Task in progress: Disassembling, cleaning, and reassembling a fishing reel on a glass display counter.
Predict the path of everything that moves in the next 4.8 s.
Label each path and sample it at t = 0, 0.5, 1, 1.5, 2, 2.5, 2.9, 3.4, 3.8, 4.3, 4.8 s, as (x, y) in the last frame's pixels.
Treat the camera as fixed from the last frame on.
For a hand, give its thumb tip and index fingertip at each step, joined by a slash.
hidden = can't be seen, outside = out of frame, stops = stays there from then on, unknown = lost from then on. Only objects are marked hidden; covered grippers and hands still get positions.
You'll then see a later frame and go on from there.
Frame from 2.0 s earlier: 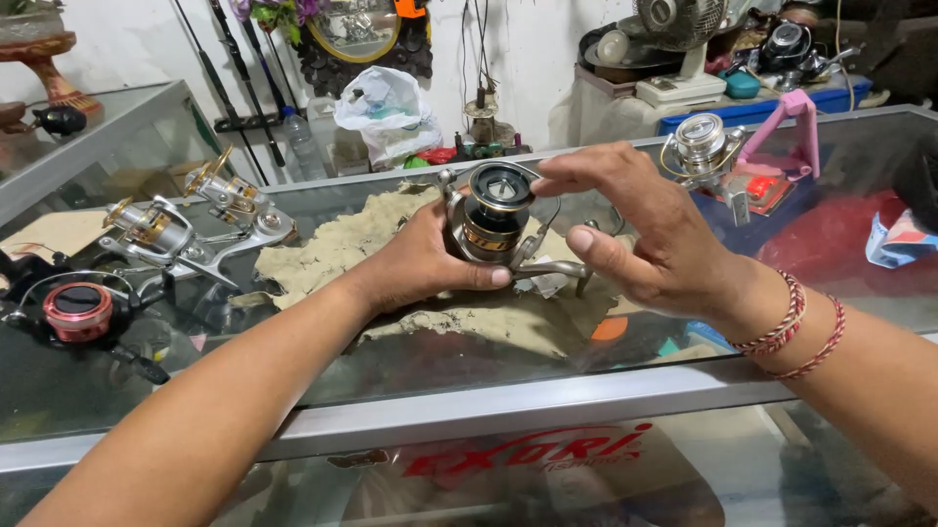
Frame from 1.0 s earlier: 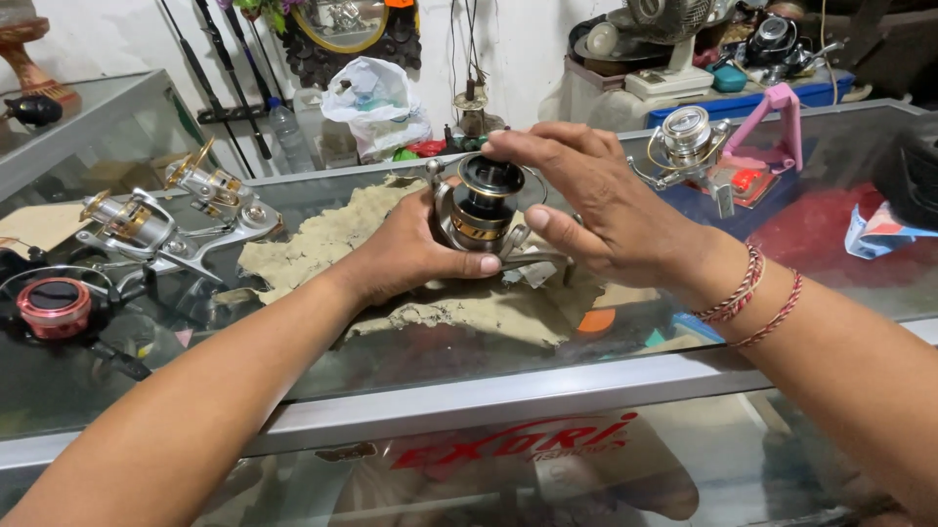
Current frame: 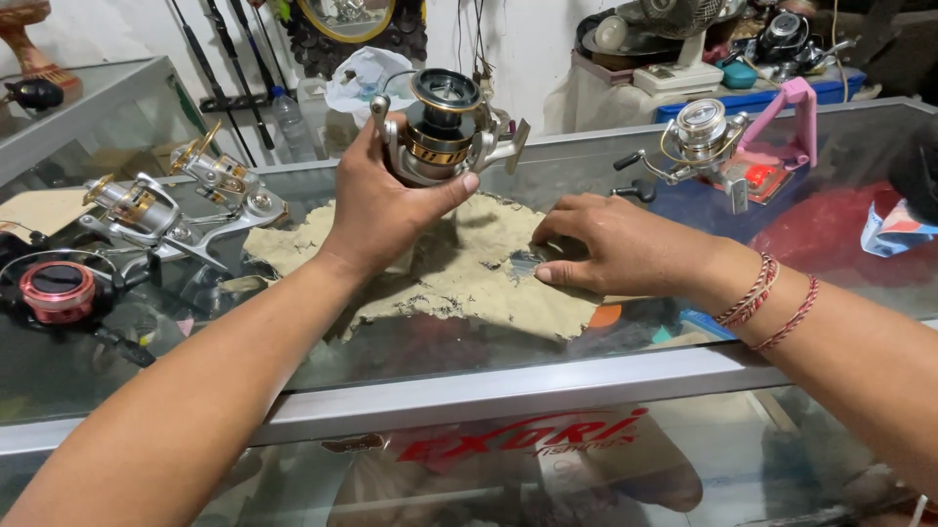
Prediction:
silver, black and gold spinning reel: (438, 136) (451, 146) (476, 180) (489, 193) stops
left hand: (480, 182)/(432, 133) (486, 191)/(440, 140) (500, 226)/(463, 173) (511, 247)/(483, 188) stops

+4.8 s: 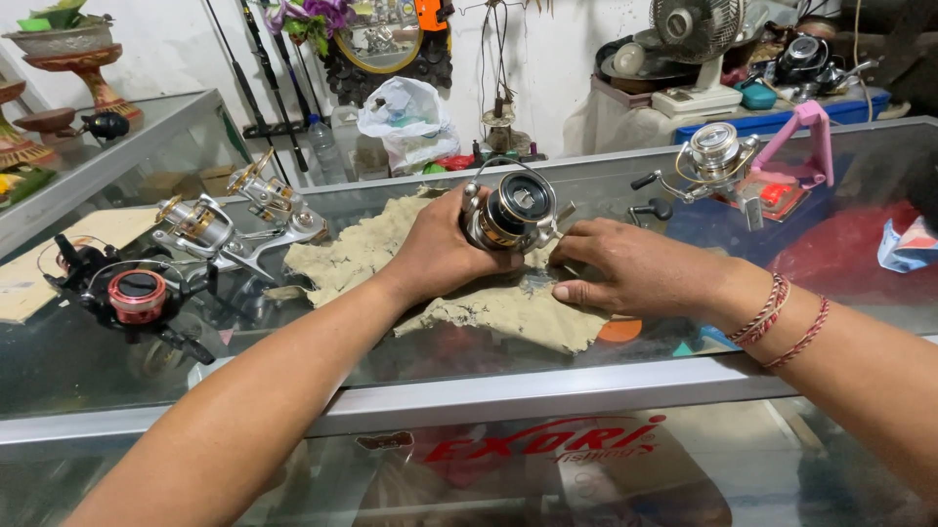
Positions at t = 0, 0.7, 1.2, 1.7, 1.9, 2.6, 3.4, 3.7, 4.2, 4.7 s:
silver, black and gold spinning reel: (511, 214) (512, 215) (509, 216) (511, 216) (510, 216) (510, 216) (512, 215) (511, 216) (517, 226) (522, 248)
left hand: (528, 267)/(504, 214) (527, 268)/(503, 213) (529, 266)/(506, 214) (528, 265)/(505, 213) (530, 265)/(506, 213) (526, 265)/(505, 212) (528, 265)/(505, 213) (529, 265)/(504, 215) (533, 276)/(512, 218) (519, 289)/(522, 232)
right hand: (542, 290)/(548, 263) (542, 293)/(550, 266) (540, 295)/(548, 268) (542, 294)/(549, 266) (542, 294)/(549, 266) (543, 296)/(546, 264) (543, 296)/(548, 263) (546, 297)/(542, 265) (539, 298)/(544, 272) (542, 299)/(566, 292)

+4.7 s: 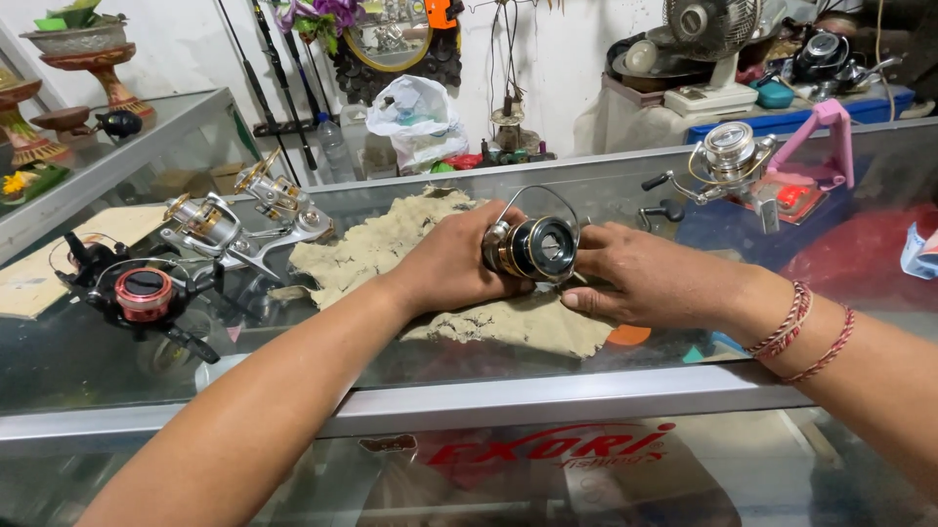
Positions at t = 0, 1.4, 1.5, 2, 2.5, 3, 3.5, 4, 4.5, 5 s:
silver, black and gold spinning reel: (529, 247) (530, 249) (530, 249) (531, 250) (531, 250) (531, 250) (532, 251) (529, 246) (451, 154) (482, 188)
left hand: (526, 290)/(529, 231) (506, 283)/(534, 231) (507, 284)/(533, 232) (505, 283)/(532, 231) (523, 286)/(530, 231) (503, 283)/(532, 231) (505, 283)/(535, 231) (514, 286)/(532, 229) (488, 201)/(455, 152) (507, 234)/(483, 187)
right hand: (549, 299)/(574, 292) (547, 299)/(573, 292) (547, 300)/(573, 294) (546, 299)/(571, 293) (545, 298)/(571, 293) (548, 298)/(573, 294) (545, 300)/(572, 297) (543, 296)/(564, 290) (557, 286)/(553, 259) (545, 295)/(556, 272)

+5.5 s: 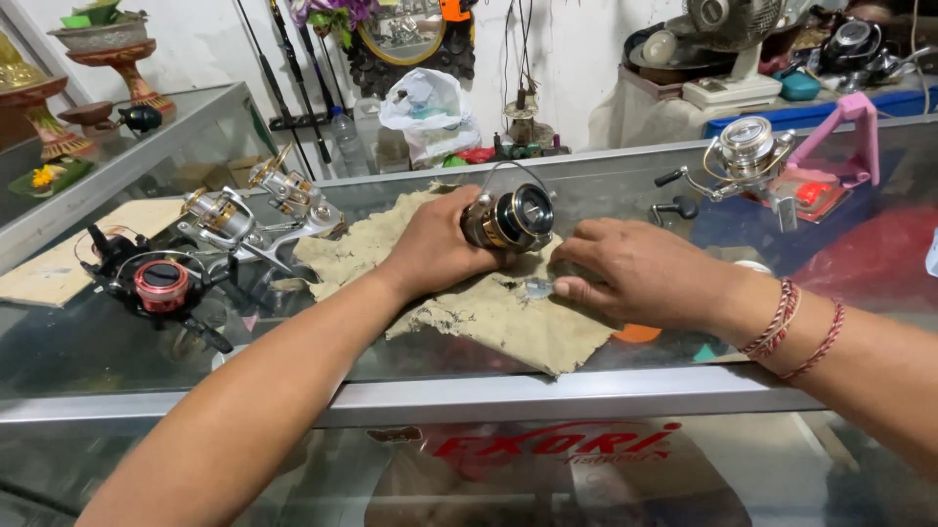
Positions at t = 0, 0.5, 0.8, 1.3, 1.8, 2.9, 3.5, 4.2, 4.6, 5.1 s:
silver, black and gold spinning reel: (506, 221) (512, 231) (514, 233) (514, 233) (515, 232) (514, 232) (513, 233) (512, 232) (512, 233) (475, 169)
left hand: (520, 262)/(500, 215) (510, 269)/(509, 219) (507, 270)/(510, 221) (507, 268)/(512, 215) (505, 272)/(510, 214) (506, 272)/(512, 216) (508, 272)/(512, 215) (512, 272)/(510, 218) (509, 272)/(509, 218) (508, 206)/(475, 162)
right hand: (553, 283)/(565, 268) (554, 270)/(560, 263) (553, 276)/(561, 277) (564, 248)/(565, 231) (558, 266)/(557, 244) (555, 262)/(546, 216) (553, 265)/(542, 214) (555, 269)/(541, 217) (553, 266)/(542, 216) (553, 271)/(560, 220)

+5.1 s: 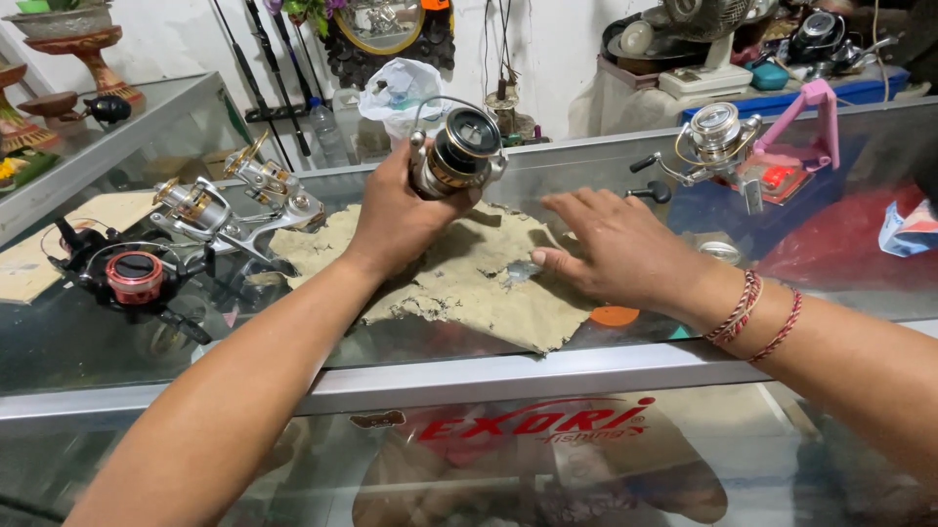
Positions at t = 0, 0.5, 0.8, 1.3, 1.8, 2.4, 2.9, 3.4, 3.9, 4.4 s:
silver, black and gold spinning reel: (454, 155) (473, 184) (481, 200) (490, 211) (484, 203) (500, 222) (499, 214) (505, 225) (506, 224) (503, 233)
tattered beige cloth: (447, 275) (453, 277) (480, 264) (502, 272) (509, 255) (501, 283) (503, 279) (499, 289) stops
left hand: (487, 191)/(455, 149) (481, 217)/(463, 168) (470, 231)/(471, 176) (484, 241)/(475, 187) (476, 237)/(476, 188) (495, 253)/(491, 200) (499, 244)/(483, 195) (505, 253)/(487, 201) (501, 255)/(493, 201) (507, 263)/(495, 210)
right hand: (533, 255)/(540, 206) (555, 264)/(567, 256) (578, 212)/(595, 207) (587, 180)/(566, 152) (631, 143)/(557, 157) (577, 223)/(545, 191) (586, 218)/(551, 207) (569, 230)/(565, 228) (575, 218)/(551, 210) (551, 221)/(551, 220)

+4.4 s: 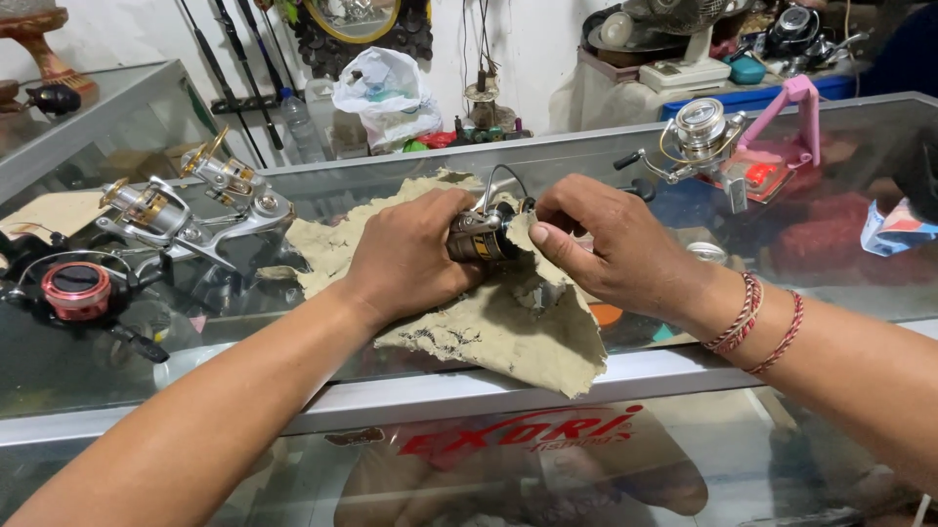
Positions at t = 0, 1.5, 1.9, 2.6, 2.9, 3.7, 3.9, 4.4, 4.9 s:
silver, black and gold spinning reel: (485, 234) (486, 236) (490, 238) (483, 229) (469, 221) (465, 213) (464, 213) (465, 211) (477, 218)
tattered beige cloth: (481, 300) (481, 302) (482, 300) (487, 303) (483, 296) (480, 281) stops
left hand: (490, 266)/(476, 210) (493, 267)/(481, 219) (484, 269)/(484, 224) (474, 264)/(481, 218) (464, 255)/(473, 222) (468, 247)/(463, 220) (468, 247)/(465, 221) (468, 247)/(465, 205) (464, 256)/(467, 195)
right hand: (535, 223)/(535, 221) (549, 230)/(558, 239) (546, 228)/(552, 238) (535, 231)/(517, 213) (518, 281)/(504, 205) (517, 281)/(494, 182) (518, 279)/(497, 180) (527, 257)/(504, 178) (565, 225)/(523, 224)

